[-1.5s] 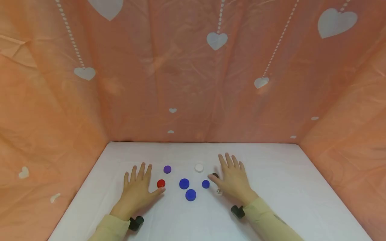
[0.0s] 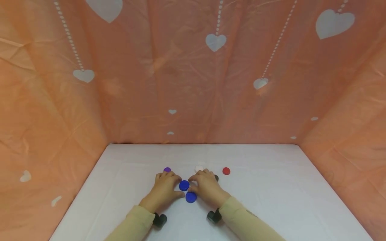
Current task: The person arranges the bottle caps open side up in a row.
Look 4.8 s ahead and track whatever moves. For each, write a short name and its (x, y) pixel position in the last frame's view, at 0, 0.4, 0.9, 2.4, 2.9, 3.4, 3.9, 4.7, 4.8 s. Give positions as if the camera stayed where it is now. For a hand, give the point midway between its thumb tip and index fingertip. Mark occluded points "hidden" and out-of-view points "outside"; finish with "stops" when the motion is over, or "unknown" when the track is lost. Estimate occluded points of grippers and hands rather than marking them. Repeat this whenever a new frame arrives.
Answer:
large blue bottle cap: (184, 185) (184, 185) (185, 181) (171, 195) (163, 203) (162, 200) (162, 203) stops
left hand: (181, 188) (181, 188) (182, 184) (166, 196) (158, 201) (157, 197) (158, 203) (156, 201) (157, 199)
right hand: (186, 185) (185, 186) (186, 182) (170, 193) (164, 201) (162, 201) (161, 204) (167, 198) (174, 193)

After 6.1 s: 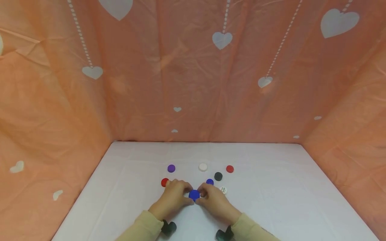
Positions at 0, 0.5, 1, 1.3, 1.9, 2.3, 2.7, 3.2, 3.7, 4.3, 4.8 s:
large blue bottle cap: (194, 195) (195, 195) (193, 194) (193, 188) (189, 185) (186, 186) (184, 187) (183, 189) (182, 193) (178, 200) (178, 200)
left hand: (191, 198) (192, 198) (191, 197) (191, 191) (185, 185) (180, 185) (178, 184) (178, 190) (177, 197) (174, 202) (174, 201)
right hand: (194, 197) (193, 198) (193, 194) (192, 190) (190, 188) (187, 186) (186, 187) (185, 189) (182, 193) (177, 201) (177, 201)

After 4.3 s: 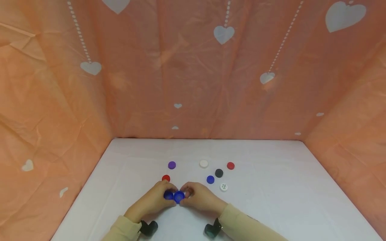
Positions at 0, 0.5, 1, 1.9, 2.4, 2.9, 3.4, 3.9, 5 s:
plain white bottle cap: (204, 164) (204, 164) (204, 164) (204, 164) (204, 163) (203, 164) (202, 163) (196, 165) (190, 181)
left hand: (175, 199) (175, 198) (178, 174) (199, 168) (199, 167) (199, 166) (198, 165) (192, 166) (184, 181)
right hand: (178, 199) (178, 198) (196, 174) (203, 165) (203, 166) (202, 166) (201, 166) (195, 168) (191, 183)

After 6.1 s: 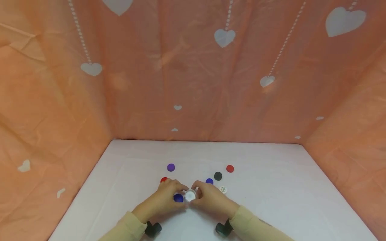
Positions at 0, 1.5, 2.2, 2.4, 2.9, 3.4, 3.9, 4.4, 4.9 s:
small white printed bottle cap: (224, 189) (224, 189) (224, 189) (224, 189) (224, 194) (223, 194) (223, 193) (213, 186) (206, 186)
left hand: (186, 199) (189, 199) (221, 197) (221, 198) (221, 197) (220, 197) (220, 196) (211, 188) (202, 186)
right hand: (188, 198) (198, 195) (224, 192) (224, 192) (223, 196) (223, 195) (223, 194) (213, 188) (207, 188)

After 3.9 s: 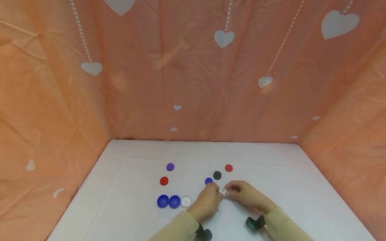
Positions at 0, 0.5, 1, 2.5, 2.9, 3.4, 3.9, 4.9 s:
small white printed bottle cap: (223, 191) (212, 185) (205, 185) (201, 185) (196, 194) (196, 198) (196, 201) (196, 202)
left hand: (219, 195) (211, 187) (202, 185) (198, 185) (193, 197) (193, 202) (192, 204) (205, 184)
right hand: (222, 193) (212, 187) (206, 187) (200, 188) (195, 196) (195, 201) (195, 203) (210, 184)

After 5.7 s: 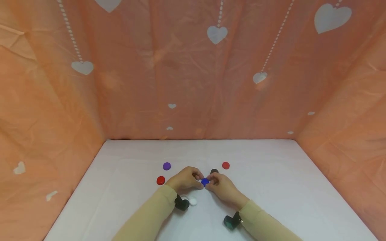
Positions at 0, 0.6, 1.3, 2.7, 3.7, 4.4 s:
small blue bottle cap: (205, 181) (205, 180) (207, 178) (200, 183) (200, 187) (202, 198)
left hand: (201, 184) (202, 182) (203, 180) (195, 181) (196, 189) (197, 203)
right hand: (204, 184) (204, 182) (205, 182) (201, 184) (198, 189) (200, 200)

